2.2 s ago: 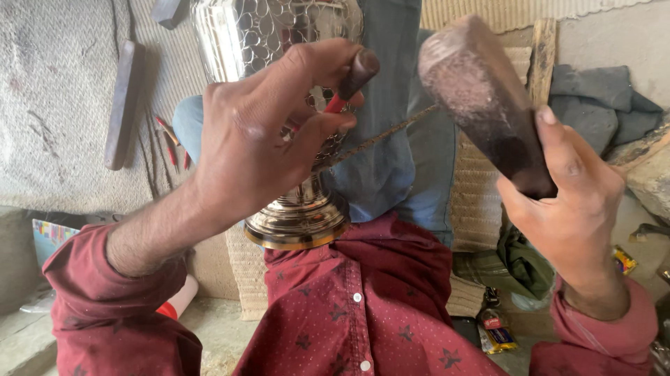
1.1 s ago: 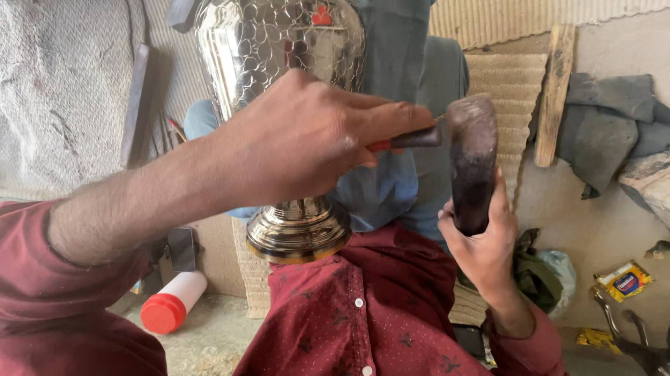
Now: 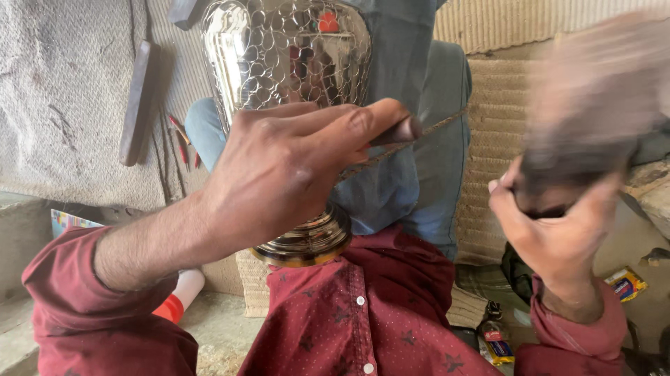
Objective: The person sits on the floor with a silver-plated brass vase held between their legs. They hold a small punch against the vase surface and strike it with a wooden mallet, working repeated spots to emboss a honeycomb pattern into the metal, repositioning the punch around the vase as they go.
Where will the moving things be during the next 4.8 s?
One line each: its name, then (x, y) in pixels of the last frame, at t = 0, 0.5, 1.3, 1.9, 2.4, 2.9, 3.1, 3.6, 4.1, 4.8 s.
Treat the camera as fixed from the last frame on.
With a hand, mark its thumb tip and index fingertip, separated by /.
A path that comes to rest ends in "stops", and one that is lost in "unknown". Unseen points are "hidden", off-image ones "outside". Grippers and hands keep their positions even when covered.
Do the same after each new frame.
wooden mallet: (591, 120) (574, 116) (602, 144) (538, 113) (551, 49) (407, 83) (443, 95) (565, 88) (465, 122) (524, 145)
small metal punch with red band: (375, 138) (356, 138) (382, 148) (300, 109) (312, 123) (321, 131) (347, 125) (386, 137) (377, 143) (378, 124)
left hand: (348, 147)/(394, 106) (346, 145)/(366, 111) (355, 152)/(394, 124) (317, 128)/(290, 72) (326, 131)/(299, 91) (331, 138)/(323, 107) (344, 136)/(359, 81) (366, 154)/(412, 99) (348, 153)/(398, 108) (367, 149)/(404, 95)
right hand: (500, 182)/(565, 145) (522, 176)/(604, 120) (500, 187)/(536, 155) (374, 184)/(394, 149) (471, 171)/(531, 79) (508, 155)/(507, 74) (505, 167)/(538, 89) (468, 183)/(516, 131) (480, 172)/(521, 121) (466, 204)/(538, 178)

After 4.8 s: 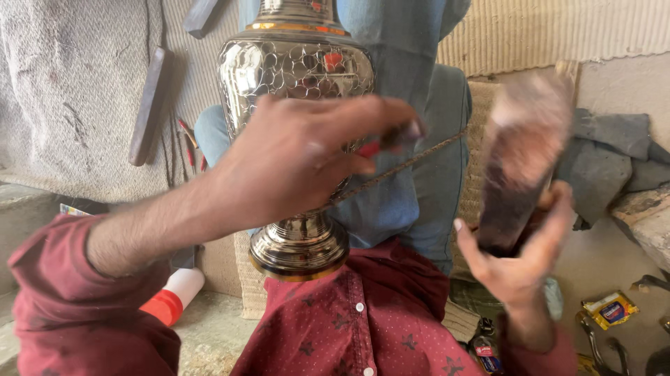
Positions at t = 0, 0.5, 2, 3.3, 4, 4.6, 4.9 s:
wooden mallet: (521, 167) (540, 266) (470, 100) (441, 111) (501, 156) (555, 181) (491, 149)
small metal punch with red band: (379, 145) (397, 202) (342, 152) (329, 150) (391, 144) (401, 178) (390, 151)
left hand: (367, 168)/(404, 120) (375, 215)/(435, 218) (335, 165)/(339, 132) (336, 158)/(325, 130) (374, 179)/(420, 132) (381, 197)/(446, 170) (348, 162)/(404, 118)
right hand: (463, 221)/(533, 201) (445, 247)/(504, 246) (508, 180)/(530, 105) (543, 164)/(511, 81) (469, 213)/(511, 154) (470, 214)/(510, 203) (496, 192)/(554, 142)

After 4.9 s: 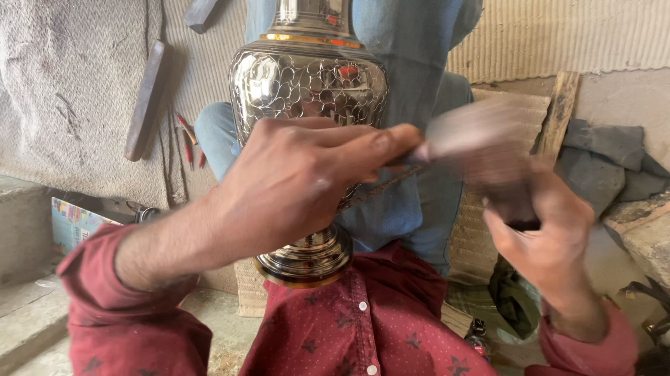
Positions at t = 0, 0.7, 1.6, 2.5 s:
wooden mallet: (492, 157) (565, 81) (412, 142) (560, 165)
small metal punch with red band: (396, 159) (315, 163) hidden (412, 176)
left hand: (353, 168)/(412, 128) (323, 165)/(317, 147) (321, 162)/(292, 139) (396, 198)/(471, 164)
right hand: (495, 199)/(554, 153) (543, 175)/(490, 124) (578, 162)/(477, 145) (496, 215)/(573, 167)

